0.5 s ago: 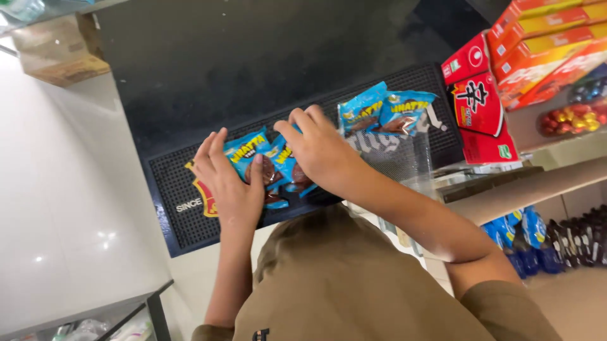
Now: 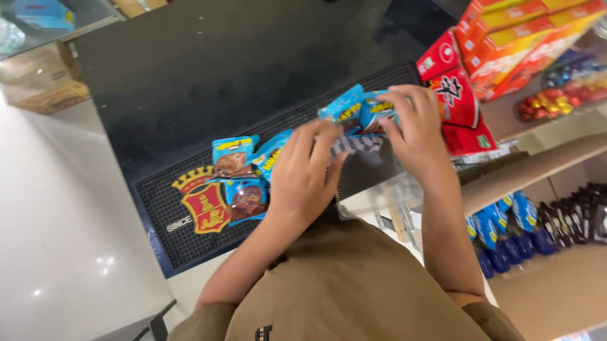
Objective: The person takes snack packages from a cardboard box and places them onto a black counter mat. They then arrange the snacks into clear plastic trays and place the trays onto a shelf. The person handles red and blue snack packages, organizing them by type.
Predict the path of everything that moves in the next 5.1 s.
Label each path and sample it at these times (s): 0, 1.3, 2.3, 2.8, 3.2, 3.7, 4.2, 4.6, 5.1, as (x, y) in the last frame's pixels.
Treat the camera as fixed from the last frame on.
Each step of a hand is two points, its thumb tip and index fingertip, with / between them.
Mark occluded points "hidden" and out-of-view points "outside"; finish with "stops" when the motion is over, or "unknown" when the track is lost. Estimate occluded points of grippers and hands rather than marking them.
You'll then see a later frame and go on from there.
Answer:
clear plastic tray: (375, 163) (375, 160) (369, 161) (357, 151) (357, 151) (363, 140) (360, 144) stops
blue Whatta Tops snack packet: (343, 110) (362, 131) (344, 119) stops
blue Whatta Tops snack packet: (381, 112) (385, 130) (389, 133) (378, 123) stops
blue Whatta Tops snack packet: (233, 157) (233, 157) (241, 149) (231, 137) (340, 167) (338, 159) (334, 163) stops
blue Whatta Tops snack packet: (272, 157) (272, 157) (272, 157) (284, 160) (391, 168) (373, 164) (365, 166) (374, 181) (374, 181)
blue Whatta Tops snack packet: (247, 199) (247, 199) (247, 199) (247, 199) (247, 199) (247, 199) (247, 199) (225, 180) (242, 175)
blue Whatta Tops snack packet: hidden hidden hidden (279, 145) (279, 145) (279, 145) (279, 145) (260, 160) (395, 126)
left hand: (343, 156)/(338, 136) (351, 127)/(357, 109) (288, 185)/(263, 127) (244, 170)/(238, 144) (334, 197)/(348, 175) (335, 184)/(347, 154) (299, 191)/(274, 137) (250, 204)/(233, 161) (251, 190)/(242, 160)
right hand: (384, 120)/(385, 96) (388, 140)/(389, 127) (348, 168)/(354, 128) (302, 180)/(280, 152) (389, 200)/(386, 174) (360, 201)/(372, 166) (342, 190)/(351, 148) (274, 192)/(254, 160) (384, 158)/(386, 126)

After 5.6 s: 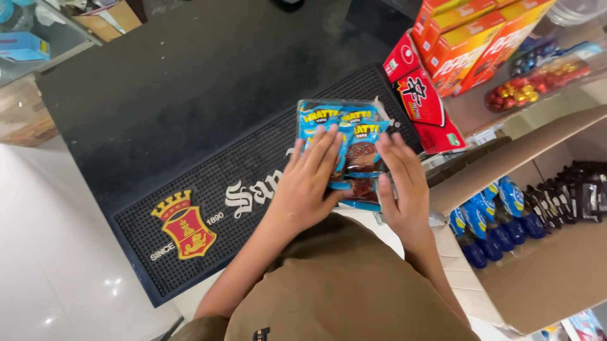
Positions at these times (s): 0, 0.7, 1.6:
clear plastic tray: (343, 153) (314, 172) outside
blue Whatta Tops snack packet: (320, 120) (297, 130) (476, 317)
blue Whatta Tops snack packet: (358, 117) (339, 130) (488, 339)
blue Whatta Tops snack packet: (301, 186) (298, 205) outside
blue Whatta Tops snack packet: (363, 190) (337, 208) outside
blue Whatta Tops snack packet: (327, 153) (305, 174) outside
blue Whatta Tops snack packet: (363, 148) (347, 170) outside
left hand: (347, 195)/(338, 136) (287, 177)/(277, 150) (422, 326)/(432, 297)
right hand: (380, 174)/(381, 145) (354, 178)/(361, 164) outside

